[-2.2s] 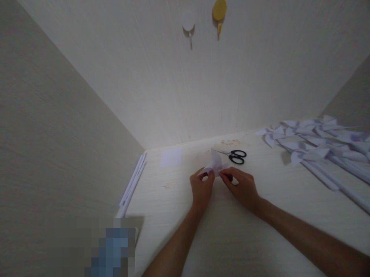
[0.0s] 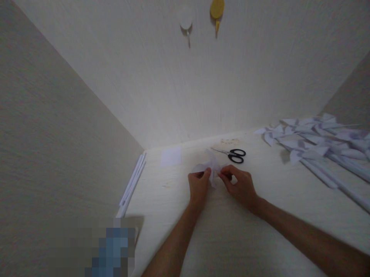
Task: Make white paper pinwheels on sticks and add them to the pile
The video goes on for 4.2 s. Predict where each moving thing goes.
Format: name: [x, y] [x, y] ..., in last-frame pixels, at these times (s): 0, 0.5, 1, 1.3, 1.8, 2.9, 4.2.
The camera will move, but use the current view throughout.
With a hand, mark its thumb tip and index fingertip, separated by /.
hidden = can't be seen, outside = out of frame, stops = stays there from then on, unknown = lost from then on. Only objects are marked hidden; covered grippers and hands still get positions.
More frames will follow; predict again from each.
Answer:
right hand: [221, 174]/[222, 176] [223, 173]/[222, 176] [220, 175]/[223, 177] [221, 174]/[223, 177] [222, 173]/[224, 175] [221, 174]/[214, 165] [221, 175]/[215, 172]

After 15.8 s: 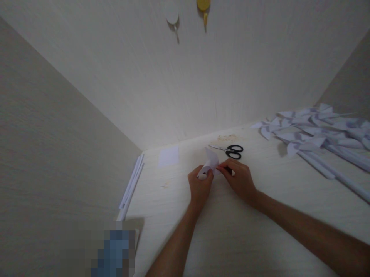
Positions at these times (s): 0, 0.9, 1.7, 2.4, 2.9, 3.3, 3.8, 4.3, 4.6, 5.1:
left hand: [211, 170]/[213, 171] [208, 169]/[212, 169] [210, 170]/[213, 171] [210, 170]/[214, 171] [210, 171]/[214, 167] [210, 170]/[214, 164] [211, 170]/[215, 163] [213, 170]/[216, 162] [211, 168]/[215, 166] [210, 169]/[217, 168]

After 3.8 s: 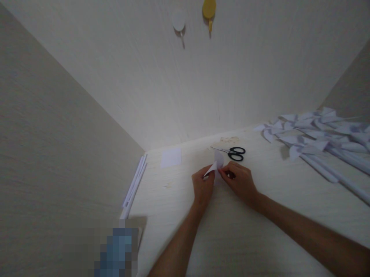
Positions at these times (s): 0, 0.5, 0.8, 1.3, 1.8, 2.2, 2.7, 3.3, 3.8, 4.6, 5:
left hand: [214, 171]/[217, 164] [216, 170]/[219, 164] [213, 169]/[218, 167] [213, 170]/[220, 169] [215, 169]/[220, 167] [214, 170]/[218, 167] [215, 171]/[218, 168] [214, 172]/[218, 168] [215, 170]/[219, 169] [216, 172]/[219, 172] [215, 173]/[219, 172]
right hand: [221, 170]/[223, 176] [222, 169]/[225, 174] [221, 170]/[224, 175] [222, 170]/[225, 176] [223, 166]/[224, 170] [221, 169]/[222, 173] [221, 170]/[221, 174] [221, 169]/[223, 174] [221, 169]/[222, 172] [224, 166]/[222, 164] [224, 166]/[222, 167]

